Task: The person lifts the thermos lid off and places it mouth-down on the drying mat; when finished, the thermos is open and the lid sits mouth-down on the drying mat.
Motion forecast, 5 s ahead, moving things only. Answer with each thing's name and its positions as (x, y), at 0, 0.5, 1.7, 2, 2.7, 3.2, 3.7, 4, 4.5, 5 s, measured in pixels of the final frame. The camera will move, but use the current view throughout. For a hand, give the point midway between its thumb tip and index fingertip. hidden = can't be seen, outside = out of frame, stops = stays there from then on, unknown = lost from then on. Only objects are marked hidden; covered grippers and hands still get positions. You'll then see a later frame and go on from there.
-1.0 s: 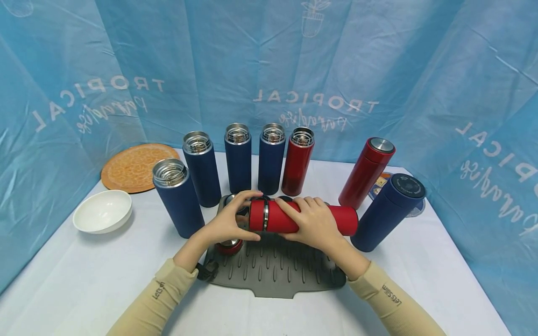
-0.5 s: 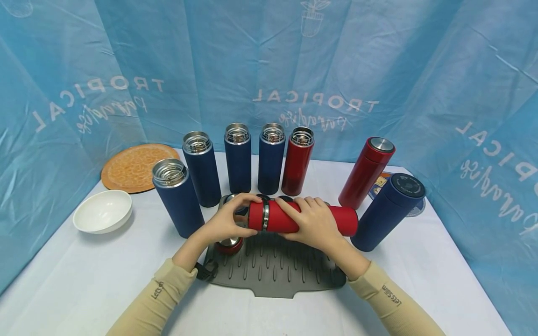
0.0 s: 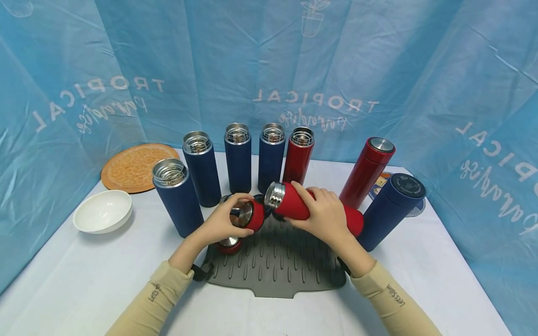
matte red thermos body: (314, 209) (323, 189) (329, 165) stops
red lid with steel top: (248, 215) (260, 237) stops
glossy red thermos body: (364, 177) (364, 177) (364, 177) (364, 177) (364, 177) (364, 177) (363, 178) (363, 178) (361, 174) (351, 170)
glossy red lid with steel top: (379, 150) (379, 150) (379, 150) (379, 150) (379, 150) (379, 150) (380, 150) (380, 151) (379, 147) (370, 142)
left hand: (249, 214) (260, 236) (259, 241) stops
right hand: (284, 200) (312, 171) (327, 149) (327, 151) (333, 148) (355, 154) (365, 164) (364, 165) (360, 162) (348, 158)

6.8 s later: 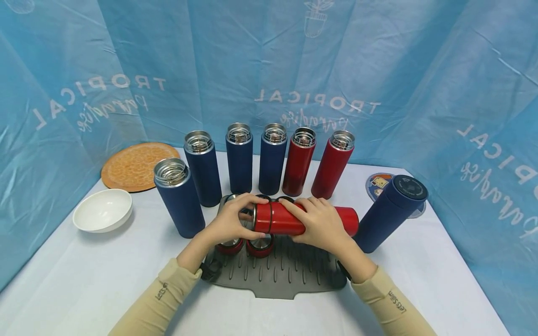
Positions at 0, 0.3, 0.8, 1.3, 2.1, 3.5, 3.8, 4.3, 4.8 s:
left hand: (261, 218) (260, 217) (260, 217) (261, 208) (258, 199) (253, 201) (256, 195) (261, 216) (260, 215)

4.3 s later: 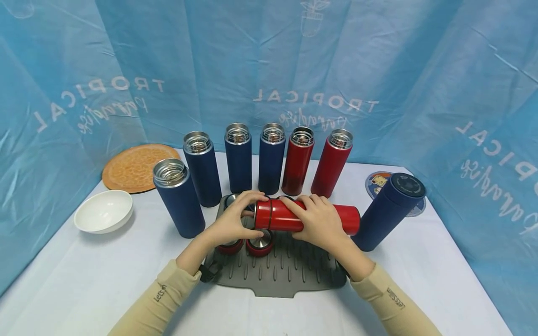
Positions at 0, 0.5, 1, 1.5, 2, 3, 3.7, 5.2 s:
left hand: (260, 215) (259, 215) (259, 211) (255, 198) (255, 196) (257, 209) (252, 194) (254, 203)

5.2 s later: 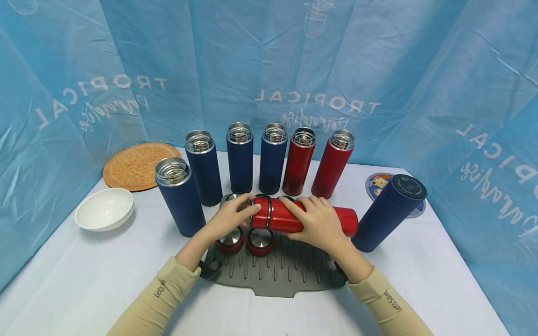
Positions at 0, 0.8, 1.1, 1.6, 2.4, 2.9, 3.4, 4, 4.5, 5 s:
glossy red thermos body: (312, 218) (311, 218) (310, 214) (340, 179) (360, 182) stops
glossy red lid with steel top: (261, 213) (260, 212) (250, 205) (252, 208) (269, 223) (290, 236) (291, 243) stops
left hand: (255, 203) (256, 211) (249, 202) (251, 205) (271, 221) (288, 235) (290, 242) stops
right hand: (278, 217) (279, 216) (282, 207) (331, 165) (360, 170) (355, 169) (348, 166) (406, 163) unknown

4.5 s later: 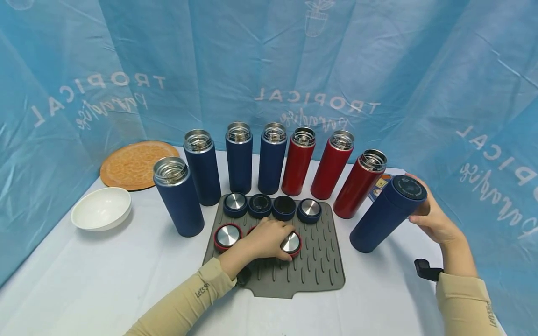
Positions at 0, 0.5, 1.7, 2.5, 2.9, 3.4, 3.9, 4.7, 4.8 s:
navy blue thermos body: (383, 219) (381, 220) (327, 223) (320, 225) (323, 221) (317, 221) stops
navy blue lid with dark top: (406, 191) (402, 189) (275, 218) (268, 221) (269, 216) (265, 211) stops
left hand: (288, 243) (288, 244) (271, 220) (266, 221) (269, 214) (265, 197) stops

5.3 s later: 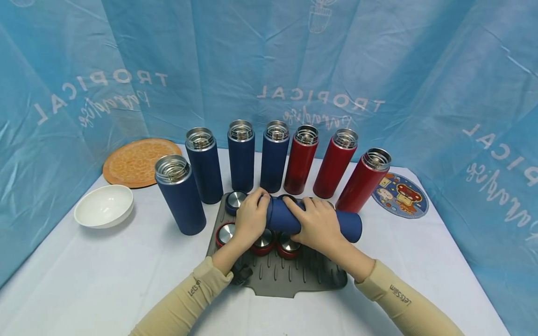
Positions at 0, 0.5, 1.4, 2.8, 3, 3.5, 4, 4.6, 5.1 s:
left hand: (263, 197) (264, 196) (264, 220) (263, 211) (264, 206) (266, 216) (266, 207) (267, 203) (265, 214)

